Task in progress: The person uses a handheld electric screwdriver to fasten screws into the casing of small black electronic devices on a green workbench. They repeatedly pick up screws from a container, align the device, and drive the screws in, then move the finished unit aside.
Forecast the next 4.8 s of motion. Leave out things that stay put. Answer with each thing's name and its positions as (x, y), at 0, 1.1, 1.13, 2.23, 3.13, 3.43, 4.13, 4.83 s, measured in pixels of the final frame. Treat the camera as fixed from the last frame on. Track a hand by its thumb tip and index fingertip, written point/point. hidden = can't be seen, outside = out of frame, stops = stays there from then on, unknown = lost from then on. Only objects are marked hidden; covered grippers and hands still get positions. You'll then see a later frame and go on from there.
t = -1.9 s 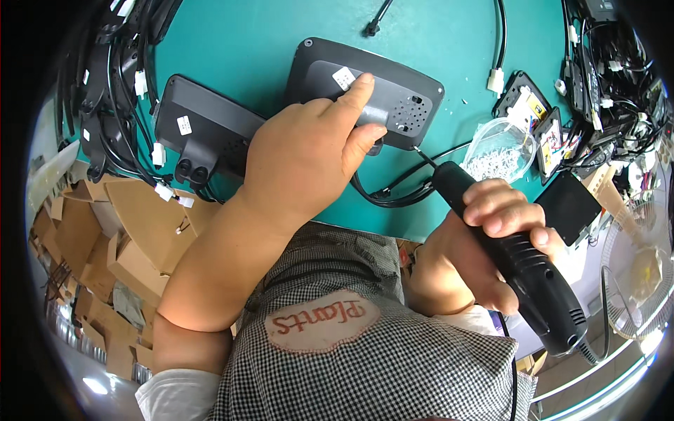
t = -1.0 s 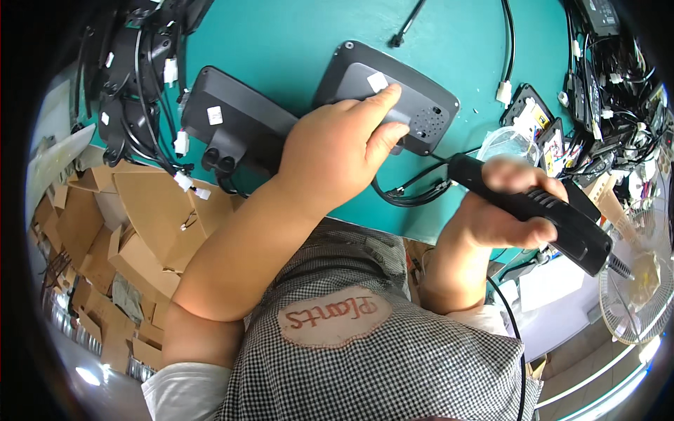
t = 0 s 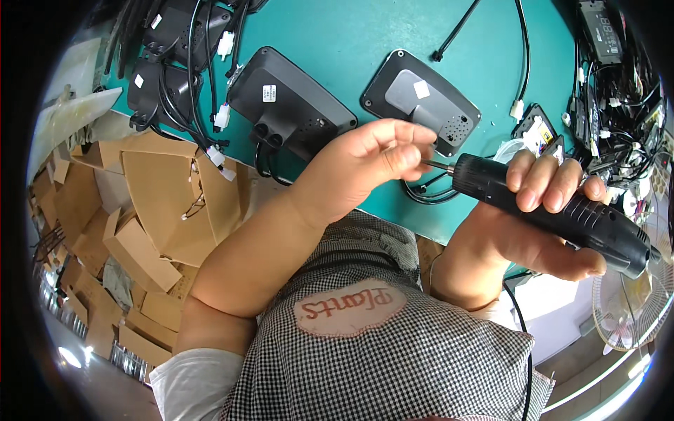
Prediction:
black electric screwdriver: (553, 208) (558, 128) (554, 118) (559, 102) (559, 158) (560, 152) (542, 141) (431, 164)
left hand: (408, 143)/(429, 137) (408, 141)/(398, 100) (409, 145)/(399, 100) (369, 106)/(398, 101) (392, 143)/(407, 140) (396, 136)/(411, 147) (378, 150)/(375, 131) (400, 161)/(393, 156)
right hand: (589, 296)/(598, 189) (600, 222)/(593, 102) (595, 206)/(584, 86) (639, 178)/(597, 79) (626, 239)/(606, 119) (629, 224)/(607, 113) (618, 233)/(594, 92) (415, 236)/(429, 99)

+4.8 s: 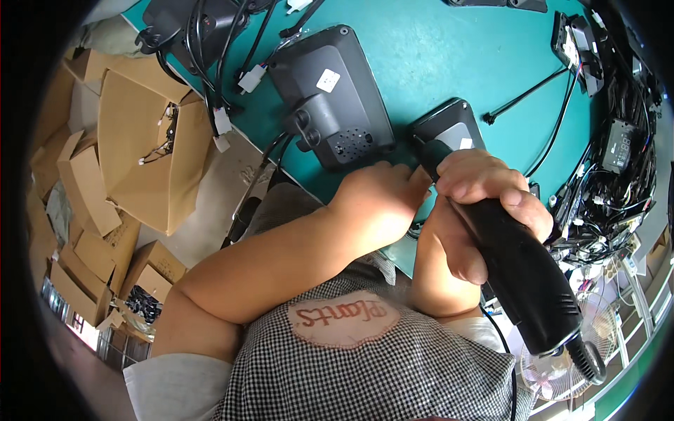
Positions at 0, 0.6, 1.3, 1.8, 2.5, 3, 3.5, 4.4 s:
black electric screwdriver: (508, 250) (565, 277) (548, 301) (548, 296) (550, 292) (559, 282) (564, 266) (554, 251)
larger black electronic device with cables: (332, 99) (332, 99) (332, 99) (332, 99) (332, 99) (335, 104) (413, 114) (414, 115)
left hand: (414, 198)/(411, 190) (378, 132)/(437, 147) (387, 203)/(406, 198) (369, 184)/(383, 191) (398, 219)/(388, 229) (285, 142)/(312, 103) (382, 152)/(407, 120) (374, 149)/(408, 118)
right hand: (464, 298)/(532, 203) (582, 361)/(624, 276) (557, 376)/(601, 289) (561, 374)/(611, 290) (572, 357)/(607, 286) (576, 348)/(611, 279) (568, 318)/(594, 258) (537, 288)/(577, 227)

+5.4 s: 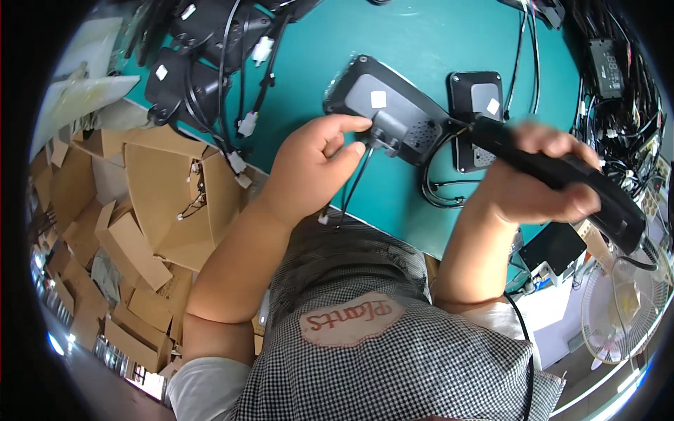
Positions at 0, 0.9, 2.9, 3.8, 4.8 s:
black electric screwdriver: (563, 177) (537, 180) (468, 54) (502, 127) (409, 158)
left hand: (365, 156)/(359, 131) (362, 151)/(379, 145) (356, 119)/(337, 88) (334, 132)/(356, 125) (352, 155)/(347, 128)
right hand: (589, 224)/(583, 154) (598, 264)/(587, 138) (457, 63)/(452, 3) (598, 202)/(538, 71) (419, 248)/(425, 88)

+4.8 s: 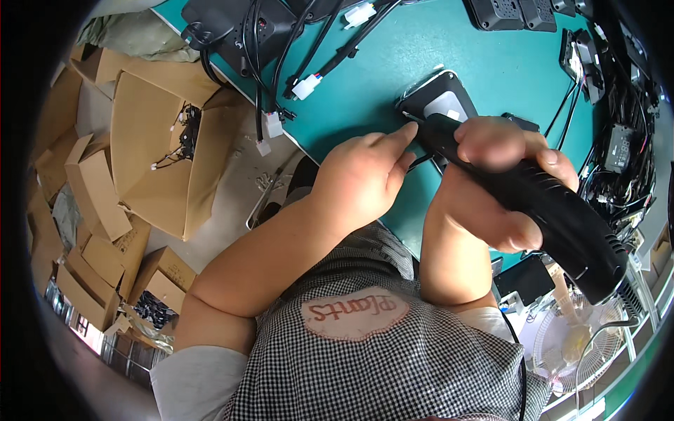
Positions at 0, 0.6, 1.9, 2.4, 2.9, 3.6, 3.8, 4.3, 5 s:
black electric screwdriver: (532, 200) (521, 200) (561, 204) (535, 215) (499, 199) (570, 230) (565, 241) (566, 255) (561, 271)
left hand: (407, 157)/(411, 129) (407, 159)/(410, 143) (419, 136)/(427, 146) (398, 147)/(398, 127) (407, 167)/(406, 154) (392, 93)/(442, 108) (405, 94)/(464, 116) (446, 187)/(447, 185) (469, 207)/(461, 218)
right hand: (515, 271)/(560, 155) (497, 288)/(550, 150) (601, 294)/(609, 193) (546, 319)/(584, 194) (468, 272)/(524, 150) (598, 322)/(617, 220) (585, 324)/(607, 228) (580, 320)/(602, 245) (574, 325)/(591, 267)

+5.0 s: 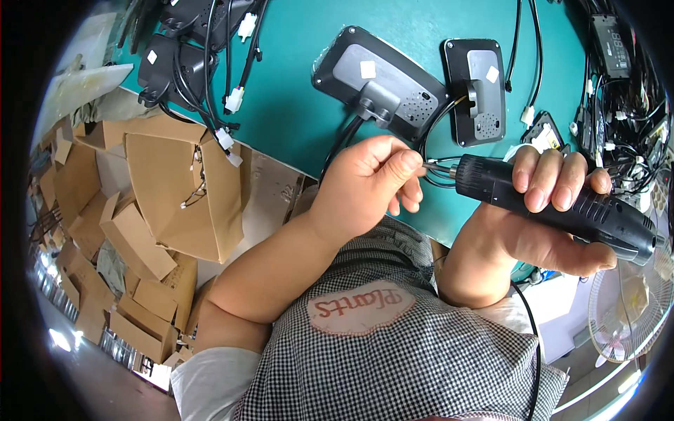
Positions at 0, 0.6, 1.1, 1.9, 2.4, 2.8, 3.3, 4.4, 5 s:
black electric screwdriver: (560, 203) (560, 211) (523, 219) (527, 191) (607, 293) (609, 290) (618, 279) (575, 227) (574, 187)
left hand: (414, 152)/(417, 170) (432, 155)/(419, 173) (396, 127)/(397, 84) (395, 128)/(398, 87) (512, 215)/(527, 203) (504, 190)/(509, 185) (530, 194)/(525, 197) (389, 174)/(391, 182) (293, 107)/(306, 105)
right hand: (602, 286)/(605, 185) (604, 293)/(608, 198) (532, 301)/(554, 194) (500, 232)/(526, 169) (603, 343)/(632, 291) (606, 329)/(627, 283) (617, 314)/(635, 271) (619, 313)/(633, 212) (628, 302)/(632, 165)

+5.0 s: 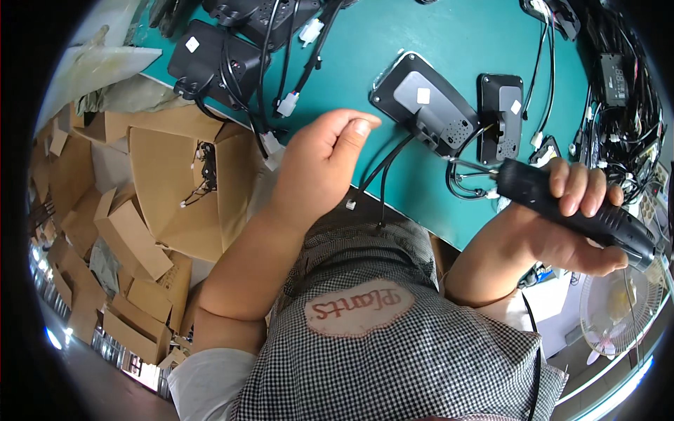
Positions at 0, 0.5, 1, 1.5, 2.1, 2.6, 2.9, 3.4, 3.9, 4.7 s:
black electric screwdriver: (579, 208) (605, 283) (604, 295) (612, 299) (620, 275) (625, 278) (621, 299) (618, 278) (618, 231) (616, 221)
small black electronic device with cables: (499, 118) (499, 118) (499, 118) (491, 118) (207, 253) (199, 168) hidden hidden hidden hidden
larger black electronic device with cables: (425, 105) (423, 104) (480, 93) (476, 84) (170, 253) (180, 172) hidden hidden hidden hidden
left hand: (365, 125)/(370, 122) (409, 140)/(387, 134) (470, 121)/(456, 116) (464, 129)/(443, 127) (190, 260)/(193, 263) (175, 182)/(180, 183) (159, 145)/(168, 148) (461, 71)/(449, 50) (533, 36)/(521, 16) (226, 40)/(218, 6)
right hand: (614, 281)/(617, 198) (611, 329)/(630, 280) (604, 324)/(621, 291) (613, 319)/(626, 290) (630, 297)/(636, 265) (644, 310)/(649, 261) (634, 329)/(642, 282) (625, 298)/(630, 264) (626, 250)/(625, 219) (632, 241)/(627, 200)

